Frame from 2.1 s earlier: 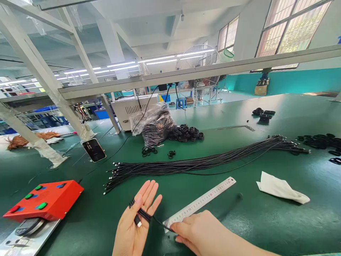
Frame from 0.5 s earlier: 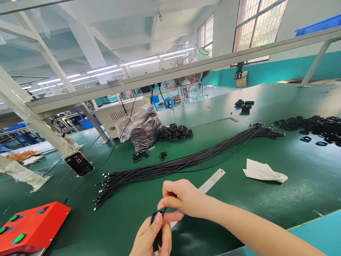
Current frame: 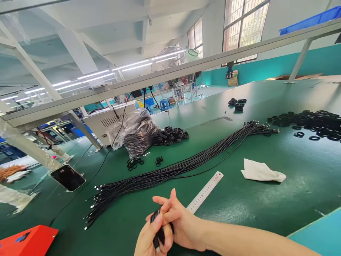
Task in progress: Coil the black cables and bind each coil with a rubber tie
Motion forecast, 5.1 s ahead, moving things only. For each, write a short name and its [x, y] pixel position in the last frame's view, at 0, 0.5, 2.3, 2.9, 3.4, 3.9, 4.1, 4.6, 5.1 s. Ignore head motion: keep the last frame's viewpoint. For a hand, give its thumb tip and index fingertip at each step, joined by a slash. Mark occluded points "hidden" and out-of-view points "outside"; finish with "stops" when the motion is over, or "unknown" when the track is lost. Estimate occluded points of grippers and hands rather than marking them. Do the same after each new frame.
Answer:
black USB cable: [159, 224] [162, 215] [168, 226] [165, 213] [171, 205] [182, 178] [167, 200] [170, 218] [156, 216]
left hand: [163, 212]/[169, 205] [161, 197]/[164, 185] [186, 248]/[181, 245] [182, 211]/[179, 223] [160, 189]/[168, 197] [145, 186]/[148, 179] [166, 199]/[172, 207] [177, 210]/[186, 210] [161, 205]/[161, 178]
right hand: [174, 185]/[151, 200] [181, 183]/[151, 209] [163, 220]/[172, 220] [165, 204]/[178, 209] [171, 193]/[173, 192] [219, 151]/[212, 145] [183, 177]/[177, 174] [174, 196]/[166, 191] [176, 206]/[169, 209]

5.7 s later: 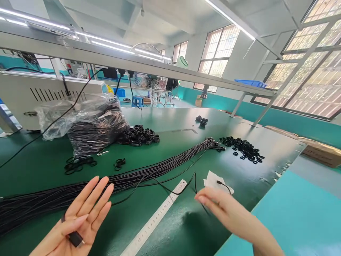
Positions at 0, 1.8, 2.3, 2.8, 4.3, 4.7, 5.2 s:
black USB cable: [128, 197] [170, 189] [168, 188] [177, 189] [86, 236] [90, 244] [97, 255]
white cloth: [217, 183] hidden [204, 165] stops
left hand: [84, 211]/[90, 180] [96, 209]/[109, 189] [96, 210]/[108, 190] [99, 212]/[112, 191] [88, 207]/[94, 181] [103, 207]/[115, 192] [108, 217]/[134, 209]

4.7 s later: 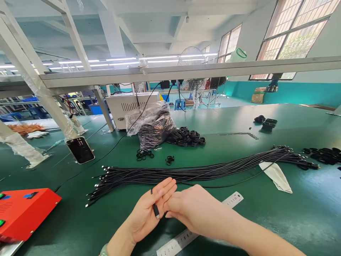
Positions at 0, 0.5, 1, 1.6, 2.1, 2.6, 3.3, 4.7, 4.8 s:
black USB cable: [157, 210] [162, 220] [161, 212] [167, 221] [169, 217] [172, 221] [149, 206] [147, 211] [145, 203]
left hand: [162, 188]/[170, 179] [168, 196]/[187, 198] [177, 226]/[187, 205] [186, 220]/[195, 217] [183, 233]/[194, 223] [187, 226]/[202, 229] [153, 184]/[165, 173] [153, 186]/[168, 179] [148, 183]/[161, 170]
right hand: [173, 207]/[172, 215] [171, 192]/[171, 193] [164, 196]/[164, 199] [164, 209]/[170, 213] [161, 205]/[180, 200] [165, 179]/[183, 194] [161, 203]/[156, 207] [169, 197]/[163, 206] [168, 206]/[164, 211]

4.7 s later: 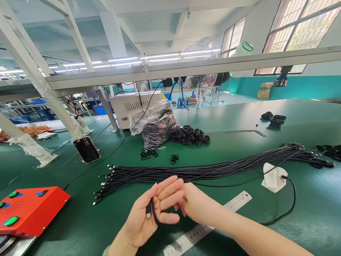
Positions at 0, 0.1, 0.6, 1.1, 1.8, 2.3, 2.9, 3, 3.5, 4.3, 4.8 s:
black USB cable: [152, 209] [150, 202] [160, 208] [163, 206] [134, 192] [159, 199] [155, 204] [149, 199] [144, 189] [158, 195] [164, 203]
left hand: [158, 184]/[173, 177] [153, 181]/[166, 168] [168, 192]/[177, 180] [169, 188]/[179, 187] [129, 171]/[139, 156] [163, 183]/[169, 175] [161, 184]/[173, 186] [153, 180]/[164, 174] [139, 170]/[148, 160] [160, 183]/[161, 197] [167, 188]/[173, 188]
right hand: [174, 196]/[168, 204] [174, 204]/[169, 209] [180, 212]/[177, 218] [177, 220]/[180, 226] [181, 201]/[169, 192] [180, 214]/[176, 216] [176, 182]/[170, 183] [180, 187]/[171, 184] [183, 223]/[178, 226] [170, 180]/[164, 183] [154, 223]/[157, 202]

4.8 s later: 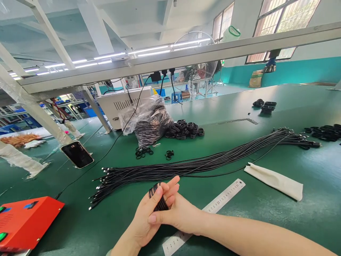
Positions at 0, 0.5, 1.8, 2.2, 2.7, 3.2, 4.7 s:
black USB cable: [159, 201] [160, 201] [160, 200] [163, 198] [166, 189] [162, 196] [167, 201]
left hand: [162, 185]/[168, 185] [164, 195]/[168, 202] [166, 204]/[173, 216] [164, 197]/[174, 197] [169, 193]/[158, 172] [157, 183]/[162, 182] [174, 202]/[158, 174]
right hand: [150, 222]/[153, 200] [153, 230]/[162, 210] [165, 216]/[162, 200] [161, 207]/[163, 201] [164, 197]/[165, 188] [164, 208]/[162, 194] [173, 193]/[164, 186]

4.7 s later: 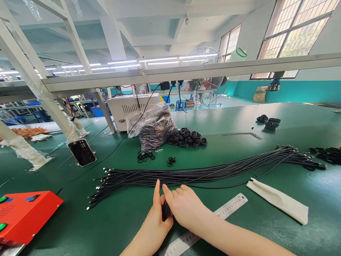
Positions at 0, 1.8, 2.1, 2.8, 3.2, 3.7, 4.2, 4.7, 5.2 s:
black USB cable: [166, 210] [158, 195] [154, 194] [149, 191] [159, 197] [162, 201] [159, 198] [162, 203] [160, 199]
black rubber tie: hidden [169, 162] [168, 162] [161, 191] [175, 192] [168, 202] [163, 199] hidden hidden
left hand: [173, 211]/[159, 180] [163, 191]/[163, 191] [163, 187]/[162, 187] [160, 184]/[160, 190] [169, 194]/[170, 198] [172, 204]/[172, 199] [169, 200]/[166, 199] [170, 205]/[166, 203] [167, 196]/[163, 205]
right hand: [173, 202]/[164, 193] [166, 168]/[170, 172] [164, 167]/[169, 169] [161, 190]/[164, 194] [177, 198]/[171, 198] [165, 205]/[170, 193] [167, 199]/[168, 200] [175, 200]/[171, 204] [161, 211]/[161, 218]

